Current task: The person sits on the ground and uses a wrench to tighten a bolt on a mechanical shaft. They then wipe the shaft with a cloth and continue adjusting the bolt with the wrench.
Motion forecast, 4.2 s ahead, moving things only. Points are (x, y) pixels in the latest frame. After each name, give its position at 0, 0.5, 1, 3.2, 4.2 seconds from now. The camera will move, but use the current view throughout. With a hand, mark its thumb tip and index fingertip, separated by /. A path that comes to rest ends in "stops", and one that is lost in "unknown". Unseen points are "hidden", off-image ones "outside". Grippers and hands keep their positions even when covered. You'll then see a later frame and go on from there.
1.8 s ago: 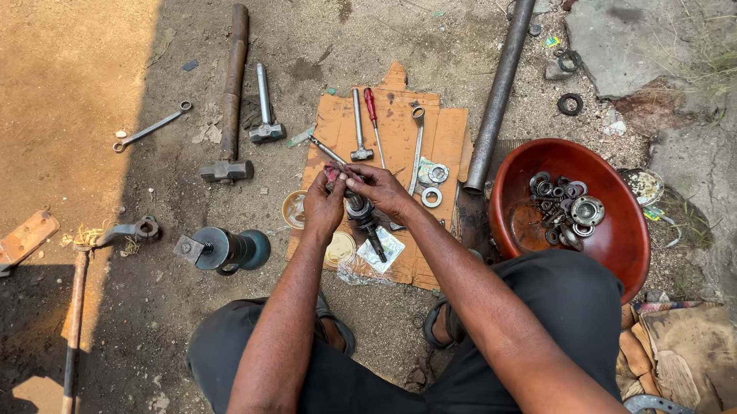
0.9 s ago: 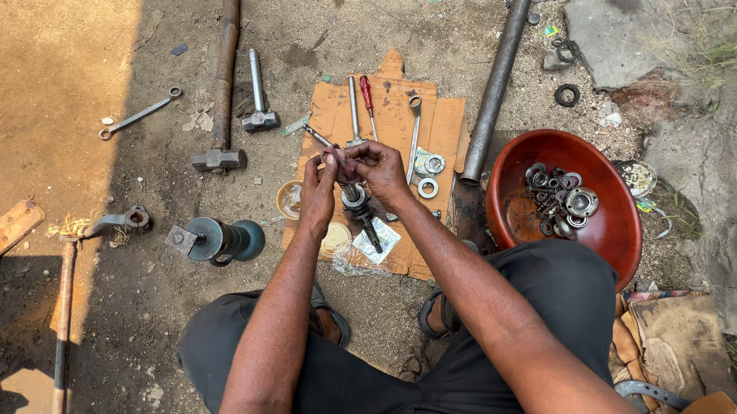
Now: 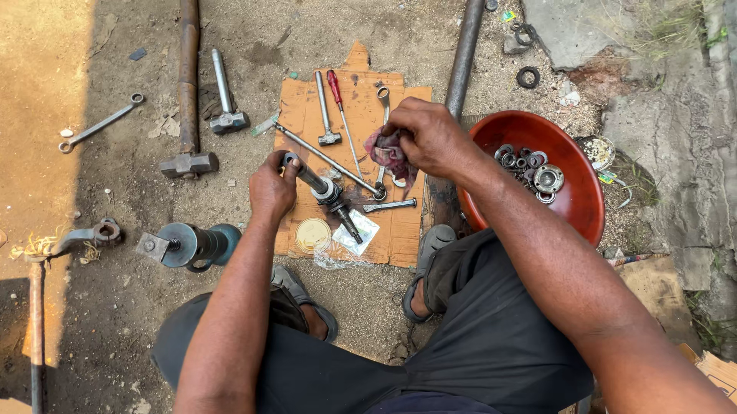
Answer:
steel spindle shaft with bearing: (328, 194) (324, 196) (305, 199) (283, 213) (283, 214)
left hand: (297, 163)/(285, 155) (276, 159)/(266, 154) (280, 156)/(269, 152) (264, 161)/(260, 160) (264, 164)/(260, 160)

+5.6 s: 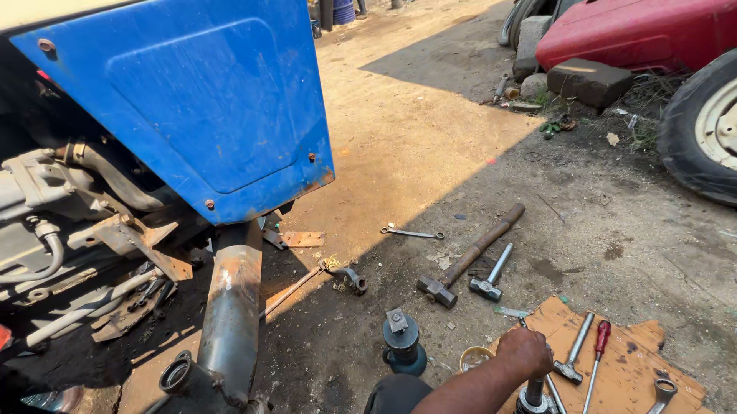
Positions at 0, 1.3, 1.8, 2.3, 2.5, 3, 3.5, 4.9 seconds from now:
left hand: (554, 354)/(537, 345) (551, 354)/(533, 343) (550, 353)/(532, 344) (546, 354)/(529, 344) (540, 349)/(530, 342) (541, 347)/(528, 342) (550, 355)/(533, 350) (563, 373)/(548, 364)
right hand: outside/(631, 411) outside outside outside outside outside outside outside

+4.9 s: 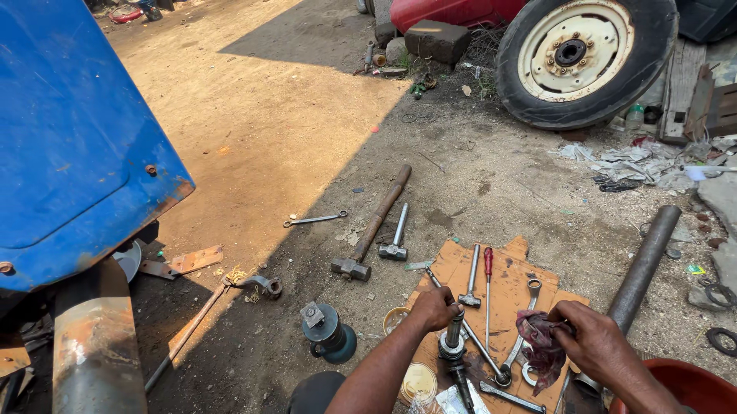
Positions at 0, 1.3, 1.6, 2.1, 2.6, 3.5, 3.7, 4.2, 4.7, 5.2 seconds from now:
right hand: (550, 331)/(555, 329) (550, 331)/(554, 328) (550, 331)/(554, 330) (549, 332)/(553, 330) (551, 333)/(554, 331) (551, 334)/(554, 332) (551, 334)/(553, 332) (552, 334)/(555, 331) (556, 335)/(555, 325) (570, 330)/(551, 318)

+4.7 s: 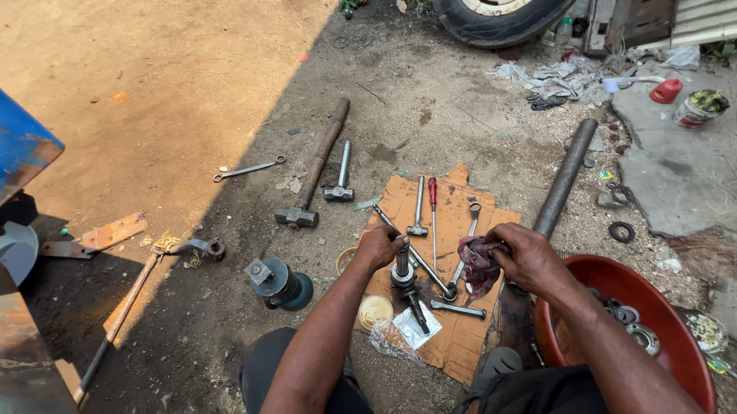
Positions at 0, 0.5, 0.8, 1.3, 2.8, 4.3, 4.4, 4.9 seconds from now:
dark red rag: (480, 263) (482, 260) (496, 225) (491, 249) (517, 242) (397, 234) (395, 227) (380, 222)
left hand: (407, 240)/(396, 237) (405, 241)/(396, 236) (403, 236)/(394, 232) (404, 235)/(395, 232) (400, 238)/(391, 235) (396, 236)/(388, 237) (394, 232)/(387, 223) (404, 242)/(387, 236)
right hand: (493, 252)/(491, 244) (504, 246)/(488, 238) (518, 229)/(525, 197) (499, 229)/(491, 217) (542, 217)/(528, 209) (410, 222)/(398, 220) (412, 219)/(398, 218) (417, 218)/(406, 220)

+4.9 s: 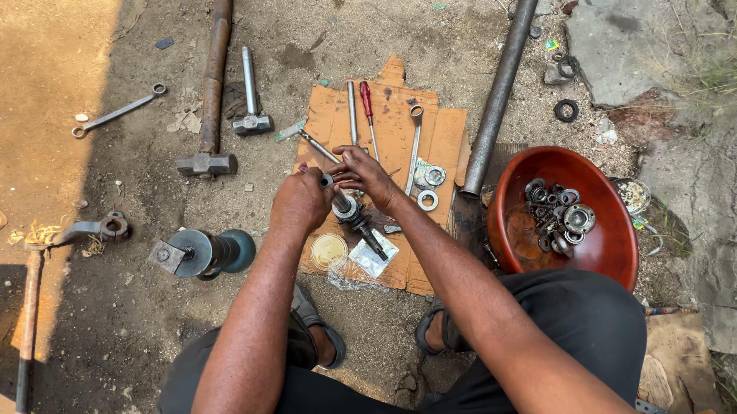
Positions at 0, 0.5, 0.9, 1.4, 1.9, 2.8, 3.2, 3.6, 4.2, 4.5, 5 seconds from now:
dark red rag: (303, 168) (293, 156) (293, 158) (294, 164) hidden hidden hidden hidden hidden hidden hidden
steel spindle shaft with bearing: (348, 210) (348, 199) (348, 201) (341, 213) (335, 216) stops
flat steel chisel: (393, 229) (408, 224) (407, 233) (360, 194) (361, 219) (366, 231) (344, 152) (355, 186) (374, 229) (359, 199) (358, 208)
left hand: (338, 187)/(316, 182) (325, 169)/(309, 169) (326, 173)/(310, 173) (326, 178)/(309, 174) (325, 174)/(306, 168) (334, 176)/(316, 174) (329, 184)/(314, 180) stops
right hand: (348, 152)/(336, 154) (424, 234)/(421, 219) (410, 246)/(416, 241) (365, 199)/(368, 214) (363, 234)/(376, 232) (371, 241)/(383, 249) (350, 175)/(364, 180) (366, 206)/(375, 207) (365, 237)/(373, 249) (365, 214)/(372, 229) (361, 222)/(370, 224)

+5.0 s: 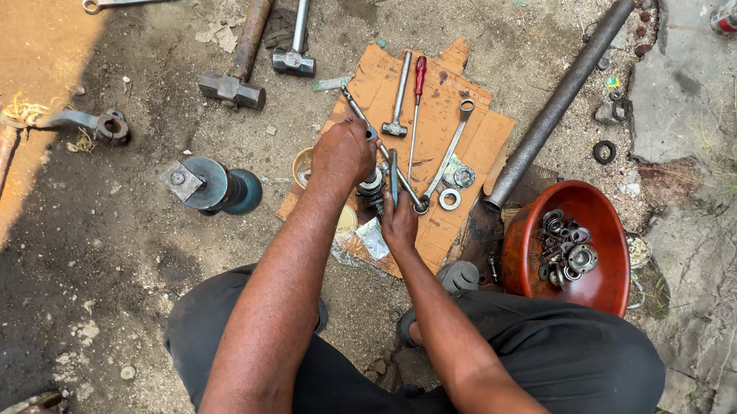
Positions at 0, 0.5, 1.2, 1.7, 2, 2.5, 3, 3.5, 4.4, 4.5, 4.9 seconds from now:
flat steel chisel: (394, 178) (365, 217) (399, 203) (390, 173) (415, 162) (400, 192) (378, 206) (373, 198) (383, 185) (385, 185) (415, 165)
right hand: (387, 193)/(393, 198) (367, 231)/(380, 229) (401, 217)/(409, 213) (393, 187)/(402, 181) (414, 175)/(421, 189) (391, 207)/(401, 208) (376, 229)/(392, 226) (377, 214)/(389, 206) (382, 191)/(394, 191) (379, 202)/(395, 197) (395, 181)/(407, 186)

